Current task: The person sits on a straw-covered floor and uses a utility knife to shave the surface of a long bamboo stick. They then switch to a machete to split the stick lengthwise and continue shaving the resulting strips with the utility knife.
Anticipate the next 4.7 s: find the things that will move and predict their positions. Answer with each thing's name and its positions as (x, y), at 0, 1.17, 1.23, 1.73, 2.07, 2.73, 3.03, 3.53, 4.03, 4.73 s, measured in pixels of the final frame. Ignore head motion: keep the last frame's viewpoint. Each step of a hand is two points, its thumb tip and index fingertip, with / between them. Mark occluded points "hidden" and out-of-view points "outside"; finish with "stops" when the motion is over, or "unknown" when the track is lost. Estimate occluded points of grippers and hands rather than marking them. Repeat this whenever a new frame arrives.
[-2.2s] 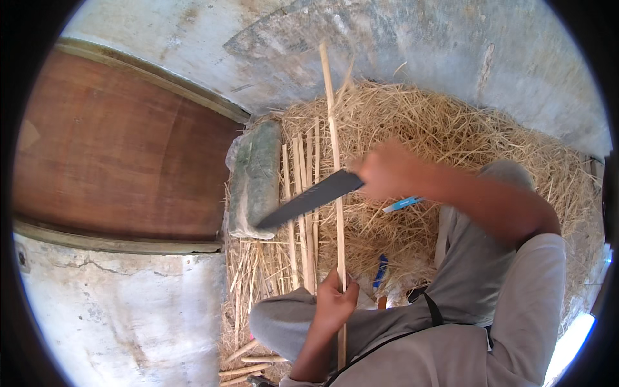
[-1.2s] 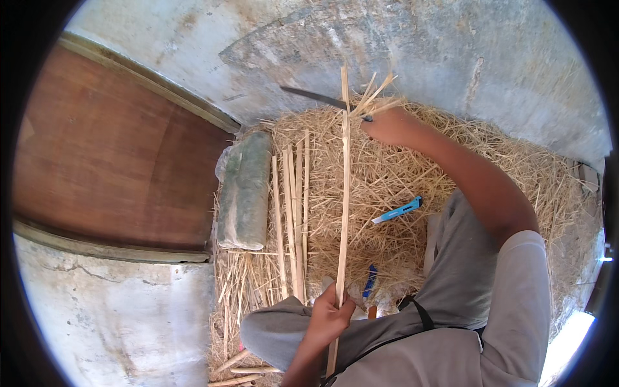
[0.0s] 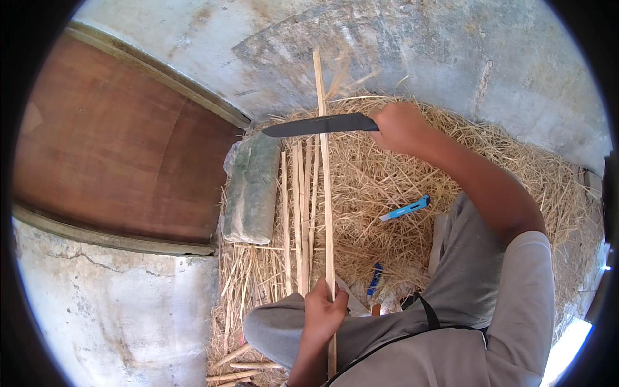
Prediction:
long bamboo strip: (328, 211) (350, 193) (344, 194) (357, 200) (358, 197) (344, 188) (334, 204) (336, 207) (307, 191) (308, 186)
large black knife: (329, 124) (343, 102) (339, 116) (367, 35) (386, 61) (380, 64) (373, 144) (368, 164) stops
light blue utility knife: (405, 209) (405, 209) (405, 209) (405, 209) (405, 209) (405, 209) (405, 209) (393, 210) (339, 160) (242, 221)
left hand: (344, 289)/(341, 287) (354, 298)/(351, 291) (351, 297)/(348, 290) (356, 303)/(353, 301) (355, 303)/(353, 296) (349, 299)/(342, 303) (347, 286)/(340, 293) (348, 259)/(336, 274) (333, 210)/(316, 215) (339, 223)/(336, 227)
right hand: (377, 130)/(381, 128) (391, 104)/(403, 100) (385, 112)/(392, 104) (402, 71)/(405, 74) (404, 94)/(415, 100) (408, 93)/(415, 98) (401, 146)/(405, 143) (412, 213)/(414, 206) (370, 158)/(376, 157) (324, 184)/(333, 189)

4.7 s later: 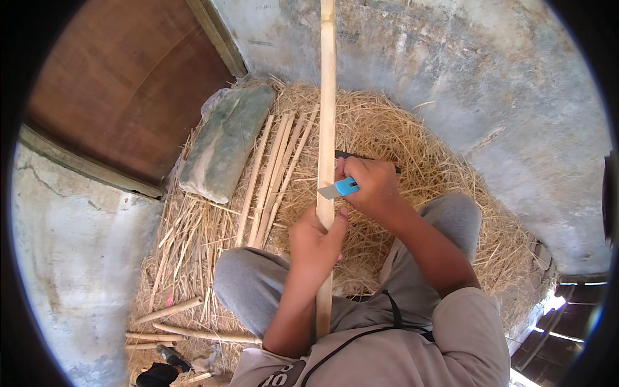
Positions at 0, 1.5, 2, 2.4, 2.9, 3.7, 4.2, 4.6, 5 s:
long bamboo strip: (327, 163) (382, 166) (324, 160) (307, 174) (329, 176) (277, 207) (248, 270) (291, 275) (215, 268)
light blue utility knife: (344, 187) (416, 82) (343, 190) (323, 212) (360, 147) (400, 148) (355, 169) (336, 162) (328, 167)
left hand: (348, 211)/(339, 213) (366, 234)/(363, 229) (343, 223)/(336, 228) (315, 222)/(322, 224) (333, 227)/(338, 240) (285, 185)/(290, 166) (182, 331)/(252, 292) (239, 383)/(302, 326) (260, 253)/(241, 236)
right hand: (343, 167)/(351, 175) (390, 87)/(398, 95) (338, 172)/(346, 167) (326, 218)/(340, 193) (350, 167)/(371, 155) (384, 144)/(381, 154) (361, 165)/(368, 175) (356, 163)/(363, 173) (348, 165)/(357, 178)

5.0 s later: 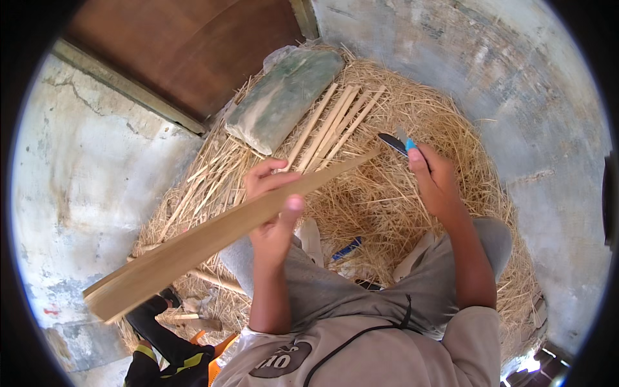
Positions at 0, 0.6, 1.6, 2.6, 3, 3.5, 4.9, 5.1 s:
long bamboo strip: (261, 210) (306, 184) (340, 199) (307, 208) (299, 208) (304, 204) (337, 189) (326, 194)
light blue utility knife: (410, 145) (362, 186) (348, 204) (339, 200) (325, 209) (333, 194) (364, 185) (365, 186)
left hand: (315, 207)/(298, 186) (144, 312)/(201, 245) (265, 339)/(248, 307) (185, 336)/(221, 277) (176, 326)/(210, 268) (172, 325)/(213, 268) (171, 304)/(225, 264) (171, 286)/(212, 263)
right hand: (412, 152)/(415, 168) (366, 193)/(361, 209) (350, 211)/(347, 218) (342, 206)/(341, 214) (335, 208)/(337, 213) (346, 194)/(340, 209) (364, 195)/(358, 209) (358, 198)/(352, 206)

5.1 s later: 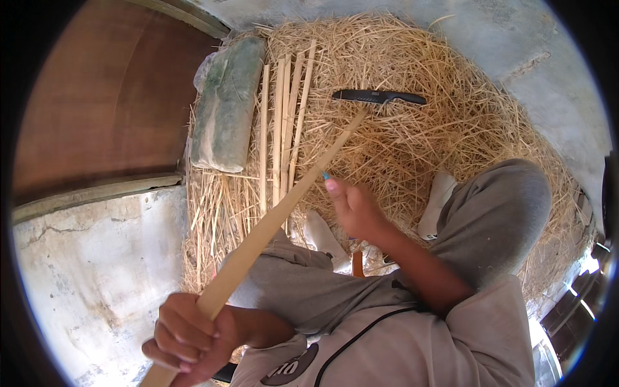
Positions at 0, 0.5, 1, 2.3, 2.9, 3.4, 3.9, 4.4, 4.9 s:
long bamboo strip: (263, 234) (260, 248) (264, 246) (256, 249) (248, 257) (251, 264) (253, 251) (250, 239) (250, 250)
light blue utility knife: (326, 176) (320, 191) (316, 211) (330, 169) (323, 175) (335, 168) (329, 177) (333, 157) (351, 153)
left hand: outside/(183, 363) outside/(194, 369) outside/(198, 370) outside/(202, 356) outside/(199, 350) outside/(207, 351) outside/(202, 358) outside/(191, 346) outside/(198, 350)
right hand: (321, 197)/(324, 203) (323, 192)/(324, 194) (323, 195)/(329, 204) (330, 176)/(338, 180) (328, 172)/(338, 186) (333, 169)/(344, 176) (333, 175)/(339, 182) (331, 166)/(334, 177) (336, 161)/(343, 175)

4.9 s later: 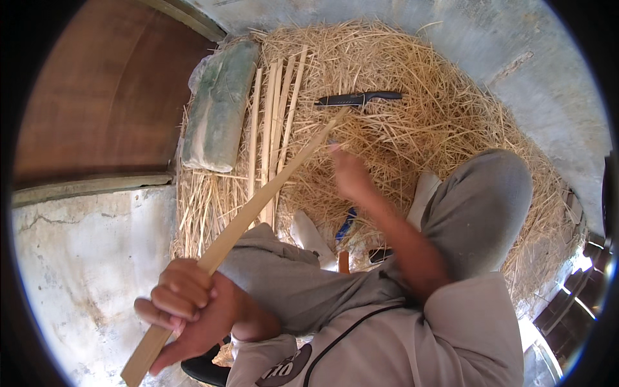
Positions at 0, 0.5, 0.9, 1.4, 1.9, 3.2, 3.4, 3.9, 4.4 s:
long bamboo strip: (235, 230) (231, 234) (228, 227) (221, 231) (213, 234) (193, 231) (187, 231) (184, 245) (197, 256)
large black knife: (358, 99) (358, 99) (358, 99) (358, 99) (358, 99) (358, 99) (344, 98) (341, 103) (302, 156)
light blue utility knife: (333, 142) (312, 162) (317, 150) (315, 146) (312, 150) (333, 182) stops
left hand: (162, 382)/(178, 329) (158, 376)/(174, 325) (152, 367)/(170, 314) (145, 358)/(164, 304) (142, 354)/(159, 300) (123, 331)/(144, 283) (123, 326)/(141, 280) (130, 339)/(150, 290) (151, 360)/(171, 307)
right hand: (321, 157)/(328, 172) (319, 162)/(323, 174) (313, 161)/(319, 172) (314, 154)/(320, 174) (309, 160)/(321, 168) (348, 127)/(357, 127) (368, 93)/(370, 85) (373, 110)/(374, 101) (328, 150)/(342, 151)

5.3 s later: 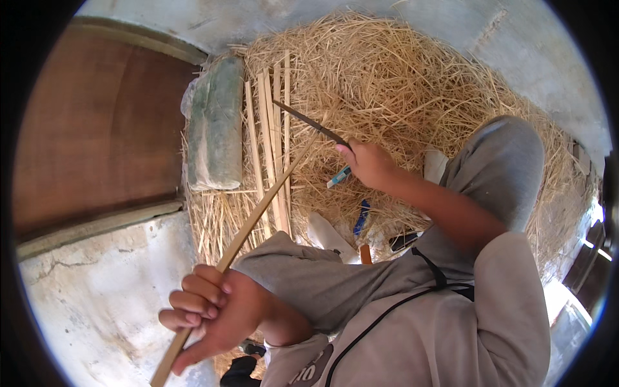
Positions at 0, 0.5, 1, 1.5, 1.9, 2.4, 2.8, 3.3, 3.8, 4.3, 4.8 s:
long bamboo strip: (240, 238) (249, 221) (253, 214) (247, 210) (254, 211) (248, 220) (245, 234) (235, 239) (245, 235) (235, 235) (254, 249)
large black knife: (317, 127) (321, 127) (311, 127) (311, 135) (300, 137) (293, 156) (307, 143) (267, 181) (304, 154) (335, 150) (293, 162)
left hand: (181, 381)/(195, 331) (176, 383)/(184, 327) (176, 380)/(187, 328) (173, 381)/(193, 329) outside/(201, 337) (186, 381)/(202, 327) outside/(207, 331) (181, 378)/(173, 325) (185, 381)/(206, 337) (171, 379)/(200, 335) outside/(226, 344)
right hand: (331, 156)/(346, 160) (334, 153)/(345, 160) (331, 146)/(342, 159) (330, 154)/(345, 163) (324, 157)/(337, 160) (330, 164)/(341, 170) (338, 158)/(349, 167) (316, 183)/(327, 179) (327, 181)/(336, 186) (343, 172)/(350, 183) (340, 178)/(351, 187)

